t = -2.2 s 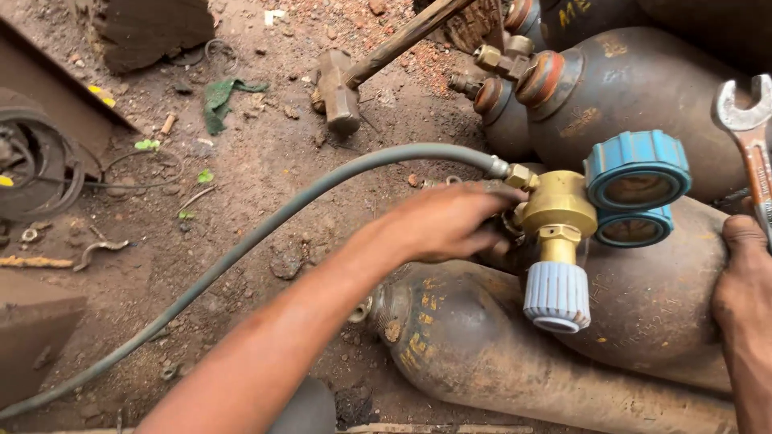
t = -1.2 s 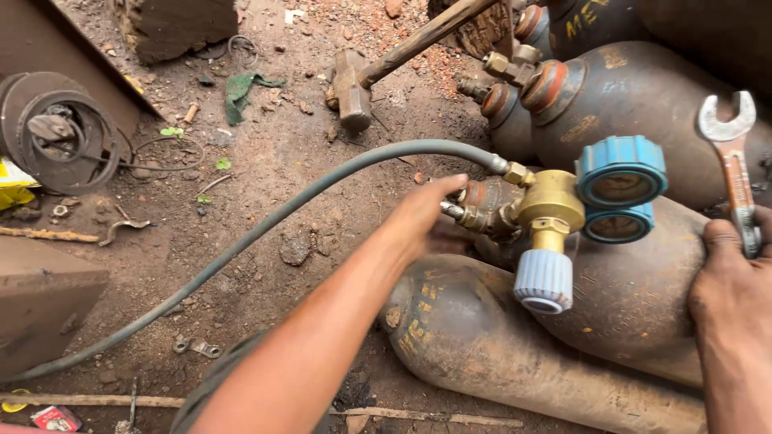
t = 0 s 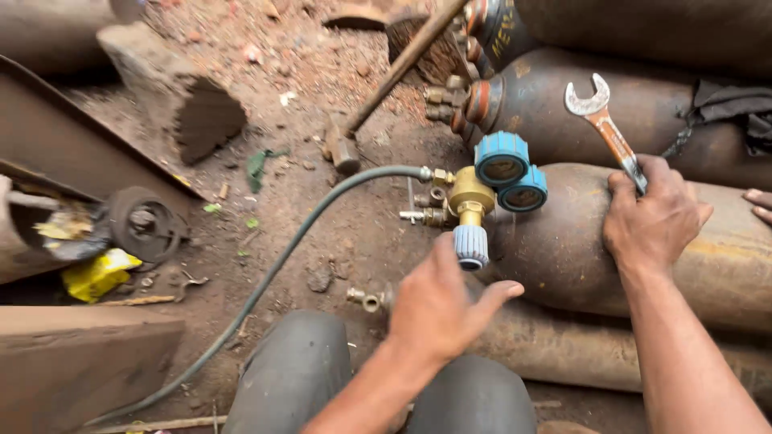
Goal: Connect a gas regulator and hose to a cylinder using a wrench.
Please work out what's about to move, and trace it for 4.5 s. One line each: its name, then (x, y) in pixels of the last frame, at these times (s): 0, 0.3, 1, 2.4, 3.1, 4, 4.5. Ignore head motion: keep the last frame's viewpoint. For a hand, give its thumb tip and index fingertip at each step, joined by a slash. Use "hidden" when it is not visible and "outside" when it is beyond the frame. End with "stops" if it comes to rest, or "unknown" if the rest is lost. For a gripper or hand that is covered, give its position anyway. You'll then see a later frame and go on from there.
open-ended steel wrench: (614, 140) (636, 145) (444, 334) (458, 240) (460, 235) (468, 232) (481, 252)
left hand: (486, 267)/(445, 243) (464, 278)/(476, 312) (433, 312)/(437, 299) (483, 249)/(489, 261) (514, 262)/(523, 269) (509, 264)/(523, 269) (544, 266)/(538, 284)
right hand: (617, 182)/(632, 175) (637, 180)/(652, 176) (456, 351)/(455, 340) (530, 299)/(546, 283) (529, 280)/(550, 297) (533, 296)/(554, 286) (579, 197)/(595, 184)

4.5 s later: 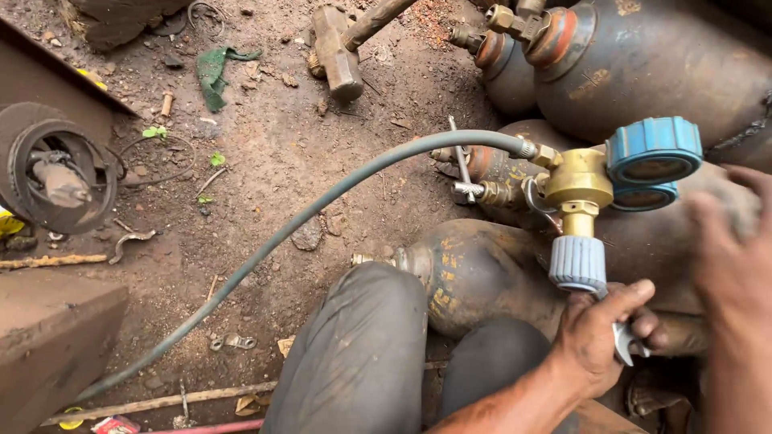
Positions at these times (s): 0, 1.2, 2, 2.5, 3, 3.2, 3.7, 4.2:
open-ended steel wrench: (579, 275) (561, 282) (281, 239) stops
T-handle cylinder valve key: (463, 169) (463, 169) (463, 169) (432, 176) (432, 181) (439, 179) (462, 173) (453, 180)
left hand: (638, 290)/(623, 310) (579, 279)/(581, 298) (436, 269)/(402, 225) (471, 115)/(457, 101) (485, 96)/(465, 84) (492, 178)/(482, 167) (488, 186)/(482, 166) (450, 168)/(431, 161)
right hand: (699, 203)/(720, 187) (636, 200)/(652, 180) (672, 204)/(690, 190) (659, 204)/(677, 174) (660, 199)/(674, 177) (669, 189)/(678, 174) (674, 191)/(682, 178) (671, 194)/(683, 182)

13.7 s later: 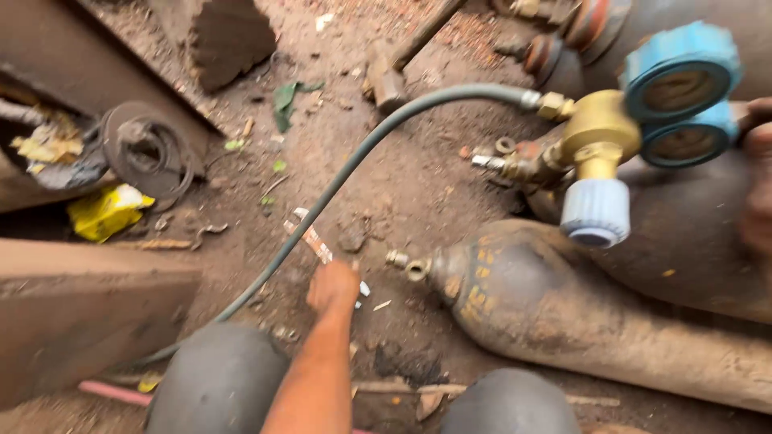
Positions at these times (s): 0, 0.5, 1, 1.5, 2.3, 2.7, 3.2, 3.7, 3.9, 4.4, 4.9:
open-ended steel wrench: (327, 256) (375, 289) (489, 243) (508, 258) (474, 253) (482, 259) (489, 246) (507, 252) stops
left hand: (359, 268)/(343, 271) (389, 318)/(380, 315) (501, 296)/(484, 253) (533, 309)/(533, 299) (480, 280)/(473, 269) (484, 299)/(477, 272) (495, 283)/(482, 251) (517, 280)/(513, 269) (505, 278)/(499, 257) (502, 280)/(491, 253) (502, 270)/(494, 250)
right hand: (743, 129)/(733, 123) (738, 141)/(740, 136) (723, 147)/(732, 145) (722, 150)/(734, 146) (723, 148)/(730, 148) (710, 145)/(727, 148) (711, 153)/(721, 150) (710, 155)/(720, 153) (709, 156)/(717, 153) (704, 155)/(714, 152) (698, 164)/(705, 157)

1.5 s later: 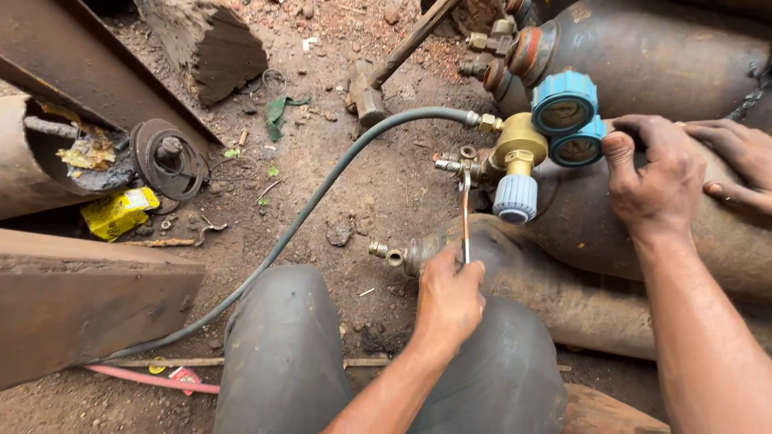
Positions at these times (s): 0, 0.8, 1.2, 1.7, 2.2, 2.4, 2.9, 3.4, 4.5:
open-ended steel wrench: (466, 233) (439, 233) (443, 237) (450, 225) (464, 228) (455, 223) (458, 223) (456, 227) (341, 210)
left hand: (477, 266)/(479, 259) (438, 248)/(434, 241) (440, 262)/(436, 243) (448, 248)/(439, 224) (464, 243)/(463, 236) (453, 241)/(451, 227) (454, 245)/(446, 225) (452, 237)/(448, 222) (457, 142)/(459, 149)
right hand: (602, 127)/(617, 124) (605, 126)/(615, 126) (594, 124)/(612, 126) (592, 129)/(607, 128) (593, 131)/(607, 130) (592, 132)/(605, 130) (589, 131)/(604, 130) (587, 139)/(599, 134) (572, 122)/(590, 119)

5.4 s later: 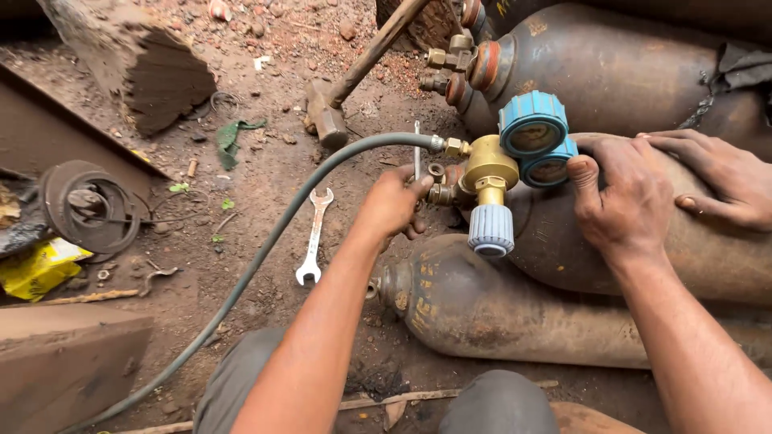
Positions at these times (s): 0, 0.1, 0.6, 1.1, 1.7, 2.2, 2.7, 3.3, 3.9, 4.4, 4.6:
T-handle cylinder valve key: (417, 165) (415, 163) (414, 224) (414, 213) (412, 221) (406, 230) (405, 220) (403, 215) (400, 238) stops
left hand: (426, 182)/(428, 175) (426, 189)/(425, 175) (430, 263)/(427, 264) (431, 237)/(406, 237) (439, 249)/(398, 233) (431, 253)/(378, 223) (433, 240)/(403, 246) (429, 236)/(392, 224) (456, 259)/(476, 291) (317, 262)/(300, 260) (303, 254)/(295, 251)
right hand: (566, 153)/(574, 153) (567, 154)/(573, 153) (570, 162)/(575, 151) (568, 176)/(583, 158) (557, 177)/(574, 160) (560, 176)/(575, 160) (546, 176)/(566, 162) (551, 172)/(570, 153) (555, 179)/(572, 160) (535, 172)/(553, 153) (534, 169)/(554, 149)

